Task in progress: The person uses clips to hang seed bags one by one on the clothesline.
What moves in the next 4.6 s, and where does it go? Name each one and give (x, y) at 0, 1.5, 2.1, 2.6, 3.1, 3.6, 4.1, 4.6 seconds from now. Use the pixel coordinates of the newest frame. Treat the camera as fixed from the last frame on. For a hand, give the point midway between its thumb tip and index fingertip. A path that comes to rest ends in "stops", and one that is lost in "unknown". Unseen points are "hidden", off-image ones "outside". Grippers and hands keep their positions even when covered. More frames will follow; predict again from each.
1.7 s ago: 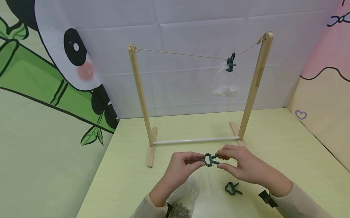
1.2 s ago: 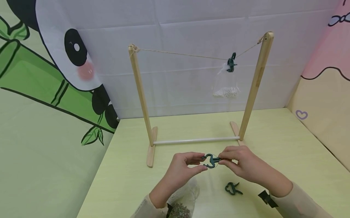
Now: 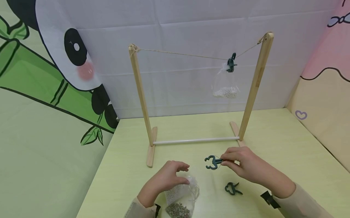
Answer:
dark green plastic clip: (214, 162) (213, 161) (214, 160) (215, 160) (215, 159) (218, 155) (219, 146) (221, 137)
mesh bag of white seeds: (178, 190) (177, 189) (178, 185) (179, 185) (179, 185) (180, 178) (180, 161) (182, 154)
left hand: (185, 174) (177, 178) (176, 175) (180, 173) (179, 174) (175, 165) (173, 154) (174, 146)
right hand: (215, 163) (215, 162) (215, 162) (216, 162) (217, 160) (219, 156) (222, 148) (224, 140)

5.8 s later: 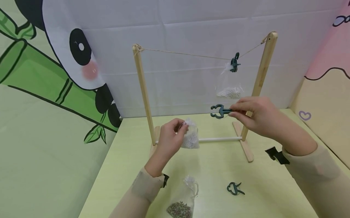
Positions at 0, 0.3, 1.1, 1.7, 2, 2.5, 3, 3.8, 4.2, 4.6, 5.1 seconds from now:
dark green plastic clip: (220, 111) (220, 102) (219, 85) (220, 70) (219, 63) (218, 55) (216, 54) (211, 62) (210, 63) (209, 64) (208, 68)
mesh bag of white seeds: (190, 134) (192, 128) (194, 113) (194, 103) (194, 99) (196, 93) (198, 89) (199, 83) (199, 81) (202, 84) (203, 87)
left hand: (183, 126) (185, 119) (186, 103) (186, 93) (186, 88) (188, 82) (190, 78) (191, 71) (191, 68) (195, 70) (194, 75)
right hand: (225, 115) (224, 106) (223, 88) (224, 71) (222, 64) (221, 57) (219, 56) (213, 62) (212, 62) (210, 65) (207, 72)

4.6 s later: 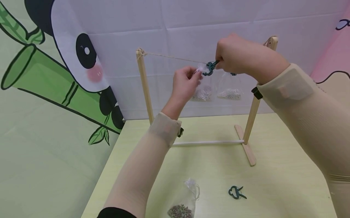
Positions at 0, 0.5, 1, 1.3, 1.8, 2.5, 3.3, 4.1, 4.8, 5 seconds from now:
mesh bag of white seeds: (203, 87) (204, 90) (208, 93) stops
left hand: (196, 73) (196, 78) (196, 82) (194, 84) (190, 91) (185, 105) (178, 117) (182, 136) (188, 145) (190, 146)
right hand: (211, 68) (208, 75) (208, 75) (207, 75) (209, 74) (216, 86) (228, 113) (226, 136) (223, 147) (222, 150)

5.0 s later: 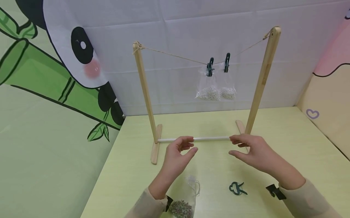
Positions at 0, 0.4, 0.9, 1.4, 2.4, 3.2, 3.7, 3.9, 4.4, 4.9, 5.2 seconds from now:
dark green plastic clip: (237, 188) (237, 188) (237, 188) (237, 188) (237, 188) (234, 179) (226, 170) (224, 167) (218, 163) (215, 163) (213, 161)
left hand: (191, 143) (195, 146) (197, 148) (201, 150) (209, 154) (210, 155) (212, 157) (212, 158) (212, 159) stops
right hand: (224, 146) (223, 156) (224, 165) (229, 179) (236, 188) (233, 181) (226, 172) (224, 169) (219, 165) (216, 164) (215, 162)

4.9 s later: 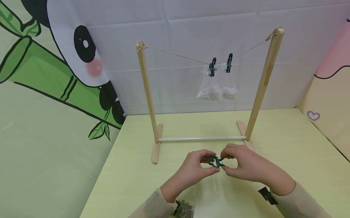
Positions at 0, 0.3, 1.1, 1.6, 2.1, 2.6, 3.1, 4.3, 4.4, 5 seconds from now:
mesh bag of dark seeds: (186, 206) (186, 206) (186, 206) (186, 206) (186, 206) (186, 206) (186, 206) (183, 200) stops
left hand: (213, 161) (212, 160) (208, 156) (205, 158) (204, 157) (204, 158) (200, 157) (188, 181) (188, 184) (185, 184)
right hand: (217, 164) (216, 162) (215, 159) (215, 159) (215, 160) (216, 161) (217, 159) (219, 158) stops

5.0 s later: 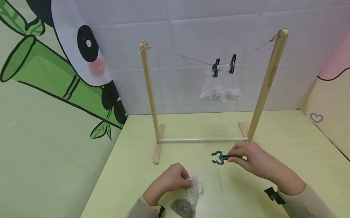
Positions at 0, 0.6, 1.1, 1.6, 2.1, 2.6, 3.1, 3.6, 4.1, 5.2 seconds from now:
dark green plastic clip: (221, 157) (222, 151) (219, 145) (218, 138) (218, 128) (215, 115) (212, 103) (210, 90) (210, 76) (204, 59)
mesh bag of dark seeds: (186, 200) (189, 180) (189, 167) (190, 157) (189, 147) (187, 138) (187, 129) (186, 121) (186, 112) (186, 97)
left hand: (187, 185) (185, 171) (184, 158) (183, 148) (182, 138) (181, 128) (180, 118) (180, 109) (179, 100) (180, 84)
right hand: (222, 159) (222, 154) (221, 148) (220, 141) (220, 132) (219, 119) (217, 106) (215, 94) (214, 81) (206, 60)

